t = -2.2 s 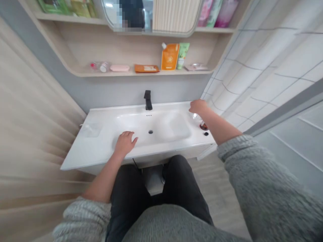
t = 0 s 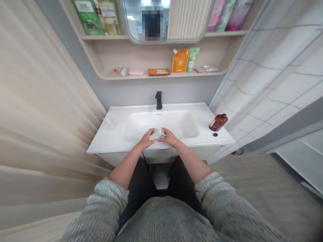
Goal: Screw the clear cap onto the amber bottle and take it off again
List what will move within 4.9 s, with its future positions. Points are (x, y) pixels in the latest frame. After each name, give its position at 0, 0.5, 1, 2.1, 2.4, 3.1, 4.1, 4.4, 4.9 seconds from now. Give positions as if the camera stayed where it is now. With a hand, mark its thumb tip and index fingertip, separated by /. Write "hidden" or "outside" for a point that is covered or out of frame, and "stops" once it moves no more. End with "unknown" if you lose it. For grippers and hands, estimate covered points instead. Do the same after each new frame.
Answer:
white pump cap with tube: (156, 132) (157, 132) (156, 132) (156, 132) (156, 132) (155, 130) (154, 128) (153, 128) (124, 132)
left hand: (156, 141)/(156, 130) (160, 134)/(158, 128) (159, 136)/(155, 124) (160, 137)/(157, 125) (160, 136)/(158, 126) (159, 132)/(157, 128) (156, 130)/(157, 125) (156, 130)/(155, 125) (127, 131)/(124, 130)

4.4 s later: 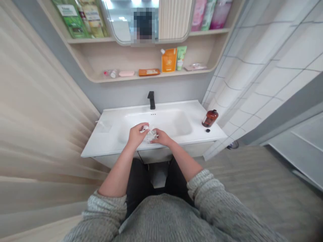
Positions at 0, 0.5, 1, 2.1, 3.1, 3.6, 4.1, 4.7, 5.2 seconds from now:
clear square dispenser bottle: (152, 136) (152, 136) (152, 135) (150, 136) (148, 133) (148, 134) (147, 132) (146, 131) (145, 129)
white pump cap with tube: (145, 128) (116, 134) hidden (96, 142) stops
amber bottle: (210, 118) (210, 118) (210, 118) (210, 118) (210, 118) (202, 115) (194, 113) (158, 128) (157, 128)
left hand: (148, 130)/(148, 125) (120, 133)/(117, 132) unknown
right hand: (150, 143)/(152, 134) (150, 143)/(152, 134) (151, 143)/(152, 133) (150, 142)/(152, 132) (198, 123)/(204, 120) unknown

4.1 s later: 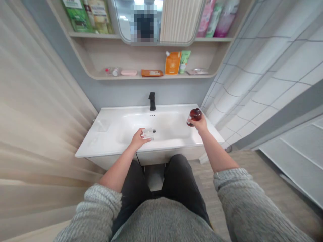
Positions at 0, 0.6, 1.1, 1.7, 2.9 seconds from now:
amber bottle: (194, 116) (157, 130) (157, 129) (156, 131) (155, 132)
left hand: (152, 140)/(146, 132) (150, 138)/(143, 130) (149, 136)/(142, 127) stops
right hand: (188, 119)/(195, 114) (154, 135)/(157, 126) (154, 137)/(156, 128) (155, 139)/(155, 129) (156, 139)/(155, 130)

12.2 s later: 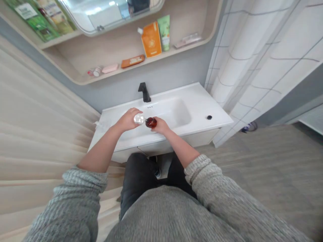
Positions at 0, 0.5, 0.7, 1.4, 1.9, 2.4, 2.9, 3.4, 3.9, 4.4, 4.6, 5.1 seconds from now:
clear square dispenser bottle: (139, 119) (142, 118) (144, 117) (146, 116) (145, 117) (134, 123) (137, 125) (137, 126) (139, 126) (142, 124) (144, 126) (146, 125)
amber bottle: (151, 122) (151, 122) (151, 121) (152, 121) (152, 121) (153, 121) (159, 118) (198, 100) (205, 97) (202, 98) stops
left hand: (139, 124)/(143, 114) (139, 122)/(147, 114) (140, 120)/(149, 113) (140, 118)/(151, 113) (141, 121)/(150, 113) (139, 126)/(132, 119) (141, 128)/(133, 122) (143, 129)/(135, 123) (144, 130)/(137, 122) (143, 130)/(139, 121) (142, 131)/(139, 123) (115, 133)/(114, 129)
right hand: (152, 130)/(151, 121) (151, 130)/(151, 120) (151, 130)/(151, 119) (150, 129)/(151, 118) (150, 129)/(151, 118) (149, 129)/(152, 118) (153, 123)/(159, 116) (190, 103)/(198, 96) (199, 100)/(211, 90) (143, 129)/(145, 119) (144, 131)/(147, 124) (146, 131)/(148, 123)

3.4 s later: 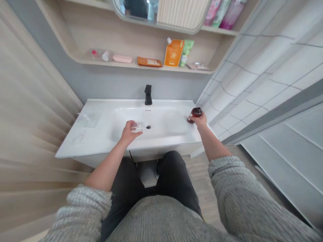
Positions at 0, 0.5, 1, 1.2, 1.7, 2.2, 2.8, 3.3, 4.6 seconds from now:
clear square dispenser bottle: (137, 127) (138, 128) (142, 126) (144, 129) (145, 128) (145, 129) (148, 127) (147, 128) (146, 131)
white pump cap with tube: (78, 140) (78, 140) (78, 140) (78, 140) (78, 140) (103, 132) (129, 124) (132, 126) (140, 131)
left hand: (143, 132)/(134, 123) (143, 133)/(136, 123) (143, 133)/(139, 122) (141, 134)/(139, 125) (110, 131)/(109, 127) unknown
right hand: (189, 117)/(195, 112) (195, 116)/(206, 110) (144, 132)/(145, 122) (144, 135)/(146, 127) (144, 135)/(146, 126) (144, 135)/(146, 126) (147, 134)/(148, 123) (148, 134)/(147, 124) (145, 137)/(142, 126)

